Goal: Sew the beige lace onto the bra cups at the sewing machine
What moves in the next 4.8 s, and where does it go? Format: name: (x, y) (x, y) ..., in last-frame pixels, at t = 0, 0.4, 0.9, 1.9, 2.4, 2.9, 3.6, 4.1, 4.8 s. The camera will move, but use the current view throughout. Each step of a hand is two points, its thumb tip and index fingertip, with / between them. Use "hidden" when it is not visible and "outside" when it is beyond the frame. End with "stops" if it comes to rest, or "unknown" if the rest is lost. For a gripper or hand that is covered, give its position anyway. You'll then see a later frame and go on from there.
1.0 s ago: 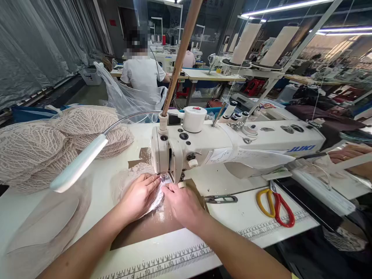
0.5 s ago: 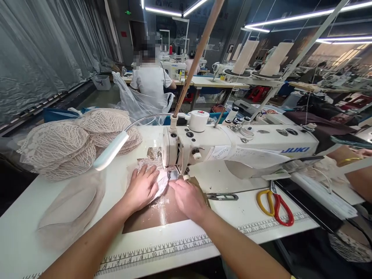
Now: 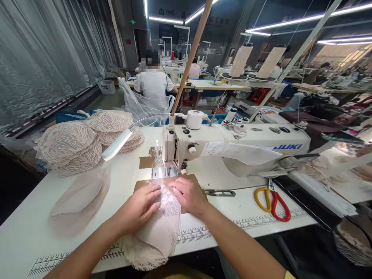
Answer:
beige lace-covered bra cup: (156, 225) (157, 213) (152, 202) (149, 197) (148, 198) (147, 197) (146, 195) (146, 182) (145, 172)
left hand: (158, 203)/(164, 192) (164, 194)/(168, 180) (158, 185)/(170, 175) (160, 196)/(162, 201) (160, 202)/(171, 199) (160, 202)/(171, 198) (158, 200)/(170, 194) (157, 183)/(168, 179) (158, 178)/(170, 176)
right hand: (175, 188)/(168, 187) (177, 187)/(170, 185) (176, 185)/(170, 181) (186, 204)/(176, 204) (187, 207)/(174, 204) (186, 202)/(175, 197) (184, 203)/(178, 203) (175, 191)/(173, 192) (175, 184)/(168, 180)

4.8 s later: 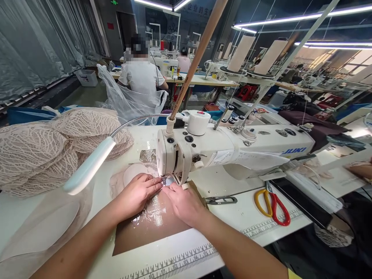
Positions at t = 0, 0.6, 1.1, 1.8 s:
beige lace-covered bra cup: (136, 184) (134, 183) (144, 212) (144, 206)
left hand: (152, 190)/(166, 186) (150, 187)/(158, 179) (156, 198)/(157, 201) (154, 199)/(165, 189)

